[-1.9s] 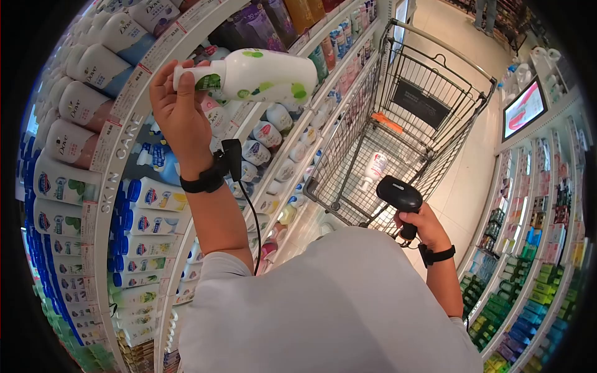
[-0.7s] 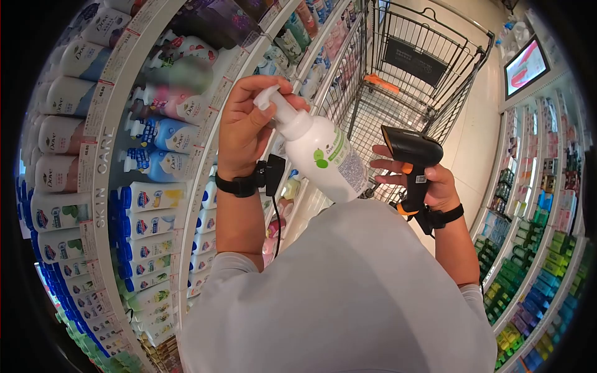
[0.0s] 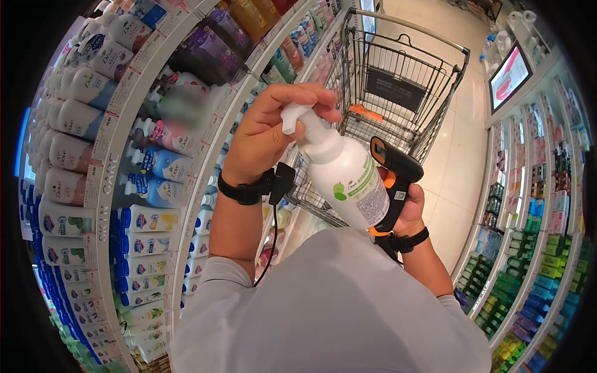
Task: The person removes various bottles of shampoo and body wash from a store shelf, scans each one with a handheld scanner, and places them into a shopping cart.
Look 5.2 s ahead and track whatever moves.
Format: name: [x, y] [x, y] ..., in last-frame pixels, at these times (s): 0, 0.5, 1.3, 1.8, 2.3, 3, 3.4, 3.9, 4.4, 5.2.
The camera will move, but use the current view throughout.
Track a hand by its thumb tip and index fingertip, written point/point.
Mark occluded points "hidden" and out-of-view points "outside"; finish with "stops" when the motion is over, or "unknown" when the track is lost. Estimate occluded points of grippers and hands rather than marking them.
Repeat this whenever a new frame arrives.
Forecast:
black handheld barcode scanner: [396, 173] [416, 160] [412, 158] [394, 164] [385, 166] [366, 184] [349, 197] [391, 219] [413, 236] [380, 199]
white and green pump bottle: [343, 175] [367, 148] [349, 138] [335, 142] [323, 139] [289, 143] [324, 161] [351, 174] [369, 179] [373, 180]
left hand: [298, 127]/[311, 97] [323, 94]/[325, 71] [319, 124]/[326, 106] [315, 132]/[319, 108] [303, 139]/[320, 118] [260, 128]/[295, 121] [320, 142]/[329, 146] [360, 166]/[347, 167] [368, 178]/[360, 176] [153, 113]/[134, 108]
right hand: [413, 186]/[376, 162] [435, 173]/[399, 147] [405, 190]/[391, 154] [396, 195]/[376, 158] [386, 199]/[370, 160] [376, 217]/[367, 199] [360, 221]/[357, 201] [391, 238]/[396, 229] [410, 253]/[412, 242] [379, 213]/[381, 211]

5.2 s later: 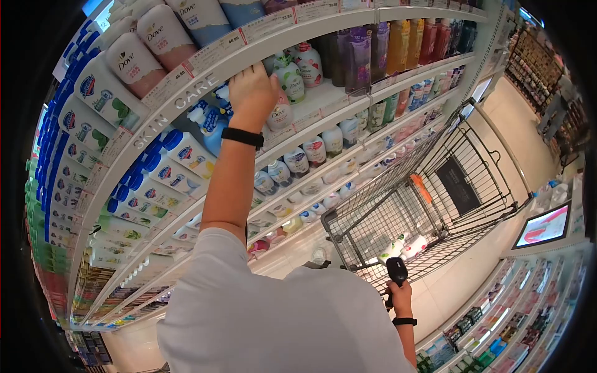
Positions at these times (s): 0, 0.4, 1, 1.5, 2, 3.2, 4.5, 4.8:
black handheld barcode scanner: [396, 272] [399, 273] [434, 271] [427, 274] [435, 258] [421, 281] [408, 272] [408, 270]
pink pump bottle: [277, 110] [276, 105] [373, 193] [406, 263] [383, 207] [388, 222] [388, 240] [388, 240]
left hand: [274, 73]/[259, 54] [273, 76]/[262, 68] [350, 140]/[358, 116] [430, 227]/[448, 193] [375, 196]/[393, 193] [392, 212]/[394, 217] [343, 168]/[335, 149] [238, 97]/[218, 80]
right hand: [389, 283]/[390, 281] [392, 282]/[393, 281] [436, 291]/[426, 245] [435, 292]/[422, 261] [433, 278]/[428, 243] [414, 296]/[414, 289] [402, 284]/[402, 282] [401, 281]/[402, 279]

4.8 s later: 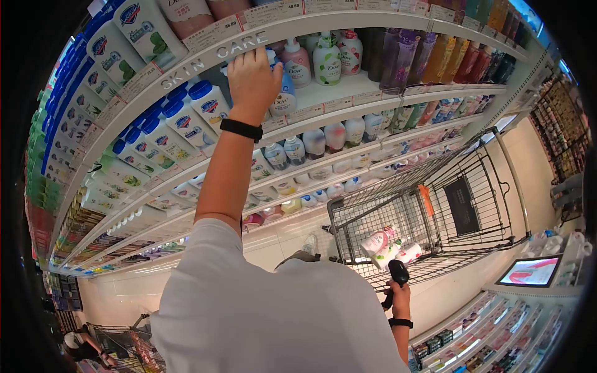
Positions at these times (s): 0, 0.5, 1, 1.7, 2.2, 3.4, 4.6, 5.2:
black handheld barcode scanner: [398, 274] [398, 274] [402, 273] [395, 279] [405, 274] [399, 322] [390, 270] [390, 268]
blue pump bottle: [282, 93] [287, 89] [342, 131] [361, 223] [383, 241] [379, 225] [371, 240] [371, 240]
blue pump bottle: [245, 95] [245, 95] [245, 95] [245, 95] [245, 95] [245, 95] [247, 89] [266, 82]
left hand: [280, 65]/[263, 44] [291, 59]/[281, 50] [310, 65]/[323, 49] [329, 138]/[357, 122] [364, 164]/[389, 151] [372, 234]/[375, 227] [263, 94]/[233, 85] [280, 98]/[249, 71]
right hand: [390, 283]/[391, 281] [391, 282]/[391, 281] [395, 288]/[394, 282] [392, 308]/[392, 285] [400, 300]/[400, 283] [391, 328]/[390, 328] [386, 280]/[384, 279] [387, 280]/[385, 280]

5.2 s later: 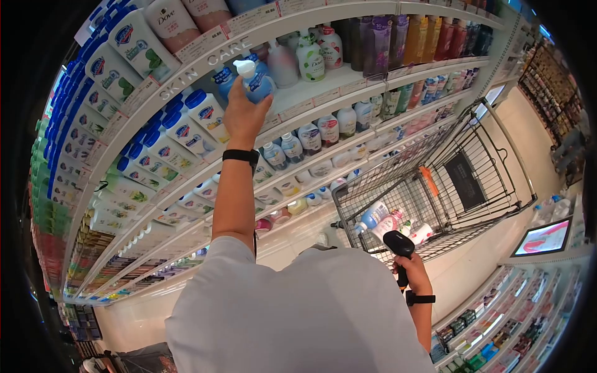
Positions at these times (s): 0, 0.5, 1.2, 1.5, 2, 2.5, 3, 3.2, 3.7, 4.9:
black handheld barcode scanner: [399, 246] [442, 235] [447, 231] [420, 229] [410, 236] [408, 235] [407, 238] [402, 240] [398, 239] [389, 233]
blue pump bottle: [256, 86] [371, 159] [413, 186] [386, 173] [358, 174] [362, 184] [357, 181] [353, 181] [360, 181] [362, 193]
left hand: [269, 98]/[238, 78] [360, 153]/[351, 120] [416, 212]/[412, 166] [379, 171]/[391, 161] [337, 156]/[371, 163] [342, 163]/[376, 174] [336, 159]/[376, 173] [334, 157]/[377, 174] [340, 160]/[371, 171] [351, 174]/[370, 178]
right hand: [398, 258]/[396, 258] [446, 252]/[431, 212] [447, 247]/[439, 219] [415, 255]/[418, 219] [406, 265]/[406, 245] [404, 264]/[404, 243] [405, 268]/[404, 246] [401, 272]/[399, 247] [400, 270]/[396, 248] [391, 257]/[389, 250]

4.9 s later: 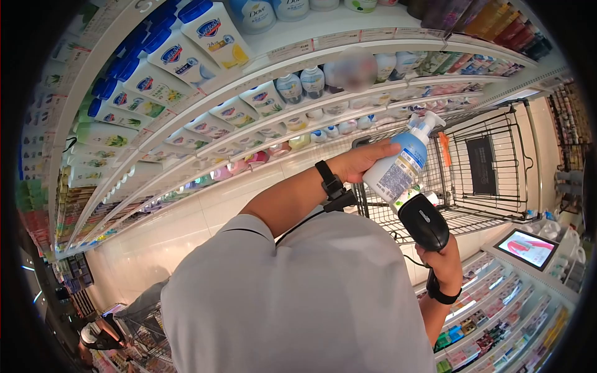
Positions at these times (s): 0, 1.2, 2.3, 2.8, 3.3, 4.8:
black handheld barcode scanner: [424, 223] [412, 230] [406, 227] [405, 226] [404, 226] [348, 216]
blue pump bottle: [399, 163] [410, 163] [394, 151] [383, 155] stops
left hand: [399, 143]/[412, 148] [413, 177]/[406, 153] [399, 160]/[402, 140] [384, 171]/[383, 161] [380, 194]/[383, 182] [197, 19]/outside
right hand: [420, 251]/[419, 242] [402, 240]/[406, 237] [399, 238]/[404, 230] [398, 239]/[404, 232] [396, 238]/[401, 235] [337, 231]/[349, 222]

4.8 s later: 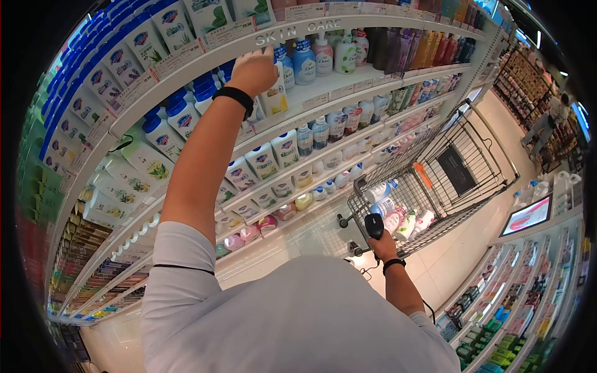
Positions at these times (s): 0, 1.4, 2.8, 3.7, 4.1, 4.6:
black handheld barcode scanner: [374, 227] [386, 207] [352, 239] [433, 273] [429, 294] [422, 238]
white and yellow blue-capped bottle: [272, 91] [336, 186] [325, 215] [400, 213] [399, 239] [407, 228]
left hand: [273, 68]/[268, 48] [286, 125]/[307, 106] [323, 197]/[337, 205] [403, 216]/[399, 213] [396, 239]/[391, 238] [377, 170]/[371, 160]
right hand: [370, 241]/[376, 233] [404, 221]/[362, 198] [361, 261]/[352, 243] [430, 284]/[428, 284] [425, 304]/[423, 304] [424, 251]/[418, 249]

